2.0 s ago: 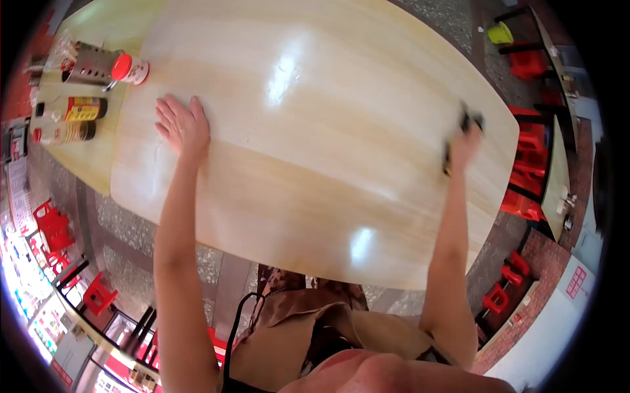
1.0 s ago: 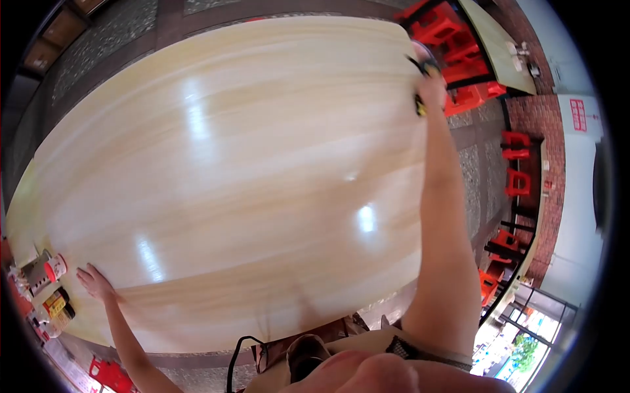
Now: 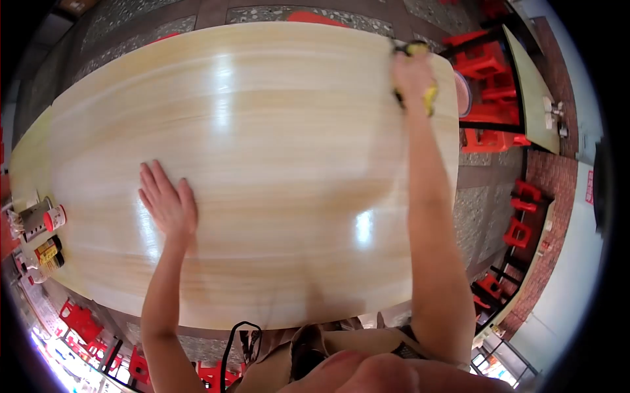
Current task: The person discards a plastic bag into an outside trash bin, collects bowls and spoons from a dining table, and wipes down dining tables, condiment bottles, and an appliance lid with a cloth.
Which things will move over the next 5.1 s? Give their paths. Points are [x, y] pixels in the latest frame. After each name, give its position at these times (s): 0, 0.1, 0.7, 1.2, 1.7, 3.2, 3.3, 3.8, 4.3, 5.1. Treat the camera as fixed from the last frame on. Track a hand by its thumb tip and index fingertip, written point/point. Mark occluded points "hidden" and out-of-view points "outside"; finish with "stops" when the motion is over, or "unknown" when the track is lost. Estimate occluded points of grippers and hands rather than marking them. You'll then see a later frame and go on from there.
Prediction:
black and yellow cloth: [417, 77] [325, 58] [400, 86] [380, 131] [108, 113] [143, 300] [118, 257] [139, 261] [139, 269] [146, 242]
left hand: [181, 180]/[153, 162] [183, 180]/[153, 161] [181, 180]/[151, 162] [111, 222]/[94, 213] [88, 239]/[74, 234] stops
right hand: [395, 54]/[412, 49] [296, 42]/[314, 32] [391, 77]/[398, 81] [375, 132]/[385, 126] [109, 123]/[113, 106] [142, 295]/[133, 290] [124, 254]/[116, 248] [142, 269]/[136, 262] [140, 272]/[136, 267] [155, 242]/[153, 230]

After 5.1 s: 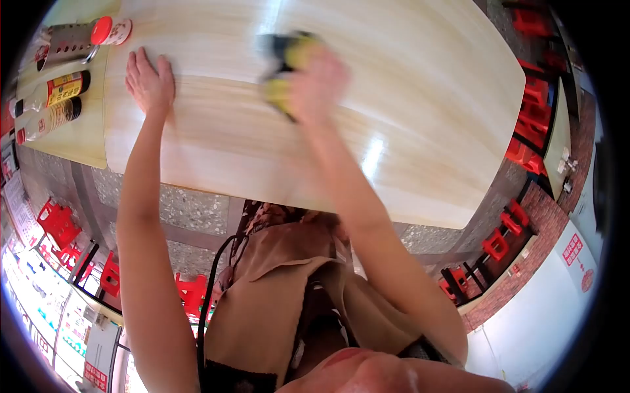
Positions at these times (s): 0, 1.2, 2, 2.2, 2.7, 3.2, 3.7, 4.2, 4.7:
black and yellow cloth: [287, 73] [197, 152] [360, 121] [418, 163] [473, 85] outside [506, 66] [478, 213] [410, 210]
left hand: [162, 56]/[139, 47] [203, 186]/[176, 169] [221, 45]/[199, 38] [219, 47]/[198, 39] [233, 49]/[204, 36] [234, 52]/[202, 35] [213, 51]/[195, 36] [350, 125]/[351, 105] [399, 262]/[409, 253]
right hand: [306, 76]/[314, 61] [206, 173]/[203, 151] [362, 141]/[368, 120] [410, 176]/[425, 167] [462, 72]/[474, 72] outside [504, 58]/[509, 54] [474, 210]/[484, 207] [404, 222]/[407, 213]

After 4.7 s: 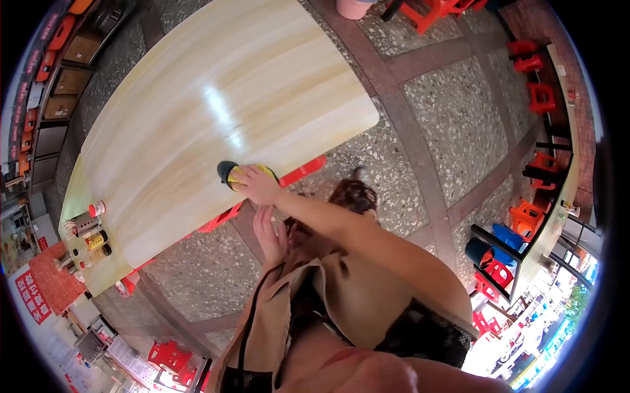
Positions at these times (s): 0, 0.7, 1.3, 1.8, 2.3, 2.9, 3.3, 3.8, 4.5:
black and yellow cloth: [239, 176] [509, 85] [523, 11] outside outside outside outside outside outside
left hand: [281, 221]/[270, 206] [458, 96]/[459, 86] [499, 13]/[499, 10] outside outside outside outside outside outside
right hand: [248, 187]/[241, 179] [513, 81]/[511, 81] [529, 14]/[528, 13] outside outside outside outside outside outside

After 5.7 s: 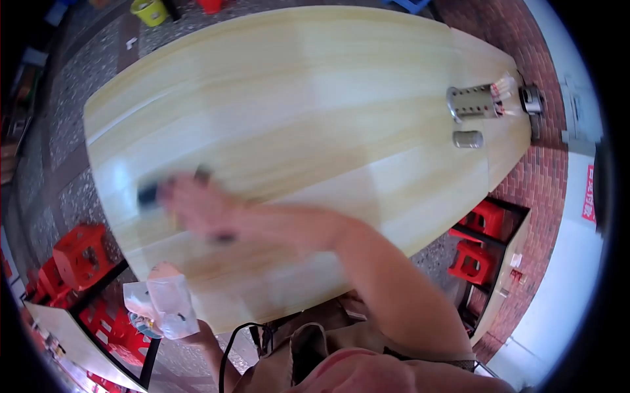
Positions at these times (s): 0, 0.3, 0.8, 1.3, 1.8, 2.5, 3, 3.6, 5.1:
black and yellow cloth: [182, 199] [434, 124] [177, 286] [452, 177] [447, 193] [199, 306] [491, 167] [508, 156] [492, 145]
two pink and white tissue packs: [162, 303] [162, 293] [135, 318] [324, 151] [398, 86] stops
left hand: [179, 309]/[160, 312] [174, 302]/[158, 304] [153, 328]/[135, 332] [313, 167]/[317, 152] [272, 194]/[265, 182] [232, 338]/[221, 334] [436, 232]/[443, 226] [450, 214]/[453, 201] [498, 147]/[487, 140]
right hand: [178, 215]/[172, 202] [431, 114]/[440, 99] [161, 308]/[154, 299] [452, 183]/[456, 167] [440, 196]/[448, 181] [209, 325]/[199, 315] [492, 165]/[497, 156] [508, 159]/[511, 149] [497, 163]/[496, 157]

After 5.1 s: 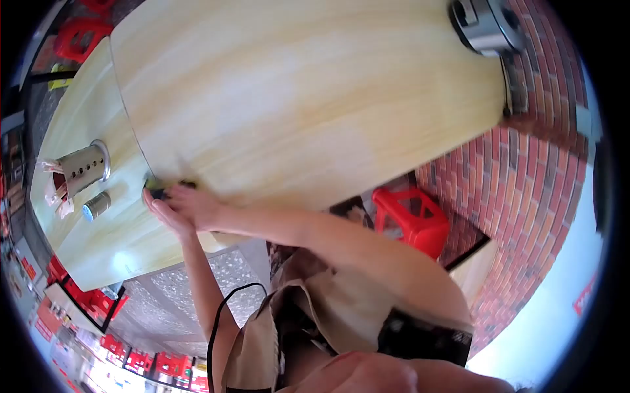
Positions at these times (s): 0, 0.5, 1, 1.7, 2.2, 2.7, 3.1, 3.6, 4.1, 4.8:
black and yellow cloth: [165, 191] [419, 17] [138, 75] [136, 46] [141, 91] [169, 104] [154, 72] [156, 76] [157, 32] [114, 51]
left hand: [154, 201]/[144, 189] [169, 136]/[142, 150] stops
right hand: [176, 222]/[165, 214] [416, 12]/outside [138, 75]/[129, 69] [135, 61]/[126, 48] [147, 98]/[126, 87] [175, 116]/[159, 103] [153, 90]/[137, 77] [159, 93]/[147, 82] [151, 40]/[141, 30] [105, 55]/[96, 47]

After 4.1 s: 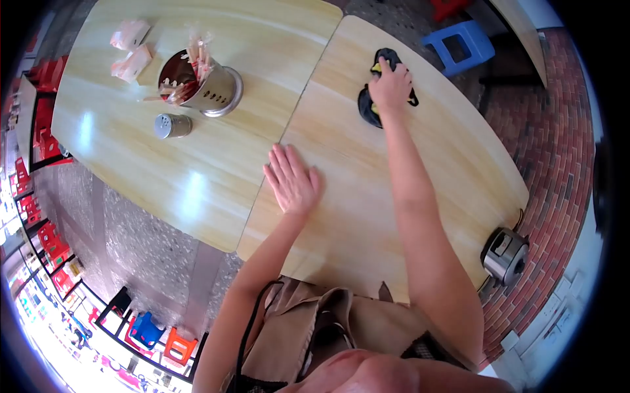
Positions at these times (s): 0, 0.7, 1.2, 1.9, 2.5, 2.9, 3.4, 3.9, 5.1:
black and yellow cloth: [384, 86] [337, 34] [422, 96] [497, 216] [482, 268] [471, 295] [455, 299] [463, 300] [466, 273]
steel electric cooker: [503, 254] [503, 254] [503, 254] [503, 254] [491, 236] [511, 263] [496, 283] stops
steel cooker lid with black knob: [518, 265] [518, 265] [518, 265] [518, 265] [504, 247] [521, 282] [510, 299] [507, 304] [494, 273]
left hand: [312, 169]/[285, 147] [312, 170]/[287, 146] [314, 166]/[293, 146] [299, 161]/[281, 140] [458, 232]/[470, 218] [525, 254]/[527, 240] [510, 283]/[514, 271] [501, 302]/[512, 297] [466, 262]/[476, 256]
right hand: [374, 82]/[378, 64] [328, 25]/[331, 8] [417, 100]/[419, 91] [490, 217]/[500, 214] [487, 267]/[494, 265] [471, 291]/[479, 293] [463, 297]/[467, 293] [458, 299]/[468, 299] [459, 274]/[471, 268]

